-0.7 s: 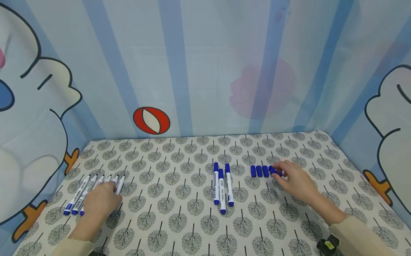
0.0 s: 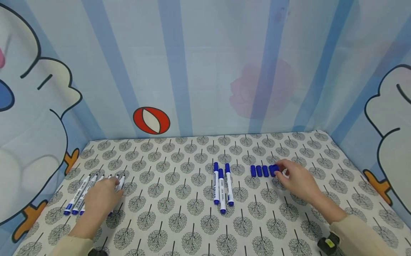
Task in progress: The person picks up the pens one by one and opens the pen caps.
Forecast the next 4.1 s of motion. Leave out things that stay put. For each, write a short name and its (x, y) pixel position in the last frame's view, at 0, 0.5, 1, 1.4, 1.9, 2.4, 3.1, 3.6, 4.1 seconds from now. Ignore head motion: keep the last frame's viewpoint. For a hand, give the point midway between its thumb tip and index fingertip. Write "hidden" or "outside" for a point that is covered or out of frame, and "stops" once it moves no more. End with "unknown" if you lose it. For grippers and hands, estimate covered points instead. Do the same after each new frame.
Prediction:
white marker pen: (119, 187) (118, 190) (117, 192) stops
blue pen cap: (277, 168) (282, 164) (284, 164) (286, 165) stops
left hand: (127, 185) (139, 180) (149, 180) (158, 181) (168, 182) (175, 183) (187, 182) (198, 181) (207, 181)
right hand: (270, 166) (275, 162) (277, 162) (279, 163) (280, 165) (279, 164) (279, 162) (278, 160) (270, 160)

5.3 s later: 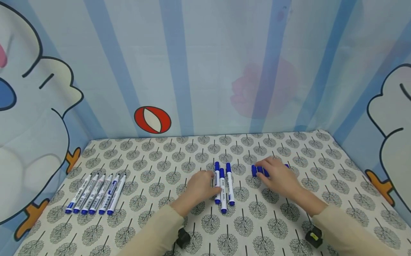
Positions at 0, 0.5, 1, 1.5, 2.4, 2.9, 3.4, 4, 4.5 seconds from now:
white marker pen: (217, 185) (215, 184) (213, 182) (208, 181) (210, 176) stops
blue pen cap: (217, 166) (219, 167) (217, 167) (214, 166) (224, 169) (227, 172) (231, 175) stops
left hand: (216, 180) (215, 180) (212, 180) (209, 178) (207, 174) (206, 175) (207, 176) stops
right hand: (252, 166) (251, 167) (250, 168) (250, 168) (240, 167) (233, 167) (227, 172) (226, 175) (225, 175)

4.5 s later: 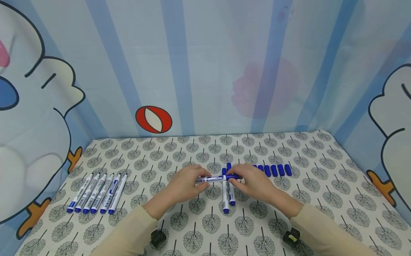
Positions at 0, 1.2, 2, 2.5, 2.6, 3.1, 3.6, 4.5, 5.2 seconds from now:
white marker pen: (212, 178) (197, 176) (183, 174) (171, 173) (169, 173) (162, 174) (151, 173) (139, 180) (132, 184)
blue pen cap: (232, 177) (250, 171) (251, 171) (255, 170) (256, 170) (260, 168) (265, 166) (274, 159) (281, 158)
left hand: (209, 178) (192, 174) (179, 174) (169, 174) (168, 174) (161, 176) (152, 175) (142, 183) (136, 188)
right hand: (225, 175) (242, 169) (245, 168) (249, 168) (249, 168) (253, 166) (259, 163) (266, 158) (273, 156)

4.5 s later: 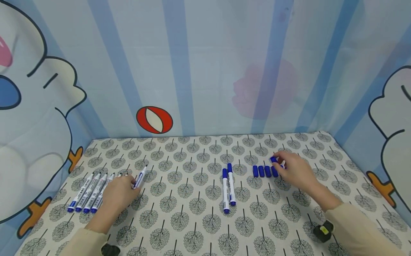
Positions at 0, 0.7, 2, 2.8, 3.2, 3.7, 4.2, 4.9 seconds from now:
white marker pen: (139, 180) (134, 184) (130, 187) (130, 187) (130, 186) (128, 192) stops
blue pen cap: (274, 160) (282, 158) (294, 160) (296, 165) (295, 166) (295, 167) (295, 168) (295, 171)
left hand: (143, 183) (136, 187) (132, 189) (133, 189) (135, 185) (143, 183) (149, 182) (163, 178)
right hand: (267, 159) (274, 157) (286, 159) (288, 162) (287, 164) (287, 165) (287, 164) (288, 160)

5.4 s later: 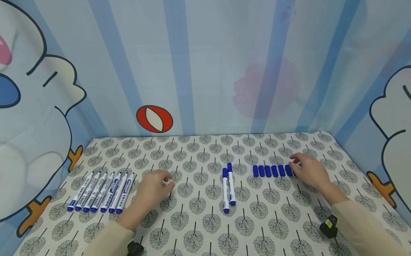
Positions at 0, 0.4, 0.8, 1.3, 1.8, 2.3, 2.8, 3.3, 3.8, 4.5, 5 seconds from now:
white marker pen: (226, 194) (226, 194) (226, 194) (226, 194) (226, 194) (226, 194) (224, 194) (221, 191) (217, 187) (214, 179) (213, 177)
left hand: (176, 178) (184, 178) (194, 178) (206, 181) (215, 181) (223, 184) (223, 189) (220, 189) (217, 184) (212, 178) (210, 175)
right hand: (283, 158) (278, 157) (273, 158) (268, 158) (263, 159) (259, 161) (257, 163) (255, 163) (251, 165) (242, 166) (234, 168)

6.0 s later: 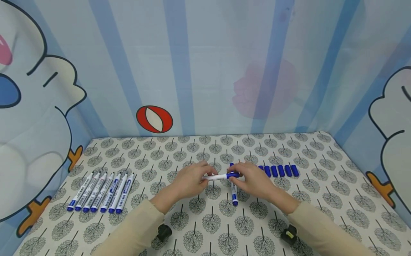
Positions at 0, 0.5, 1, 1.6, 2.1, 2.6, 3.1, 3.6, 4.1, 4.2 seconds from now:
white marker pen: (215, 177) (213, 176) (213, 176) (215, 174) (203, 170) (196, 169) (188, 170) (178, 169) (168, 169) (166, 170)
blue pen cap: (232, 175) (232, 175) (232, 174) (233, 174) (247, 169) (248, 168) (249, 168) (251, 167) (254, 166) (255, 166)
left hand: (211, 174) (211, 173) (211, 173) (211, 172) (199, 169) (193, 168) (185, 169) (176, 170) (169, 172) (167, 172)
right hand: (226, 172) (225, 173) (225, 172) (226, 172) (239, 166) (241, 166) (243, 165) (245, 164) (248, 163) (249, 163)

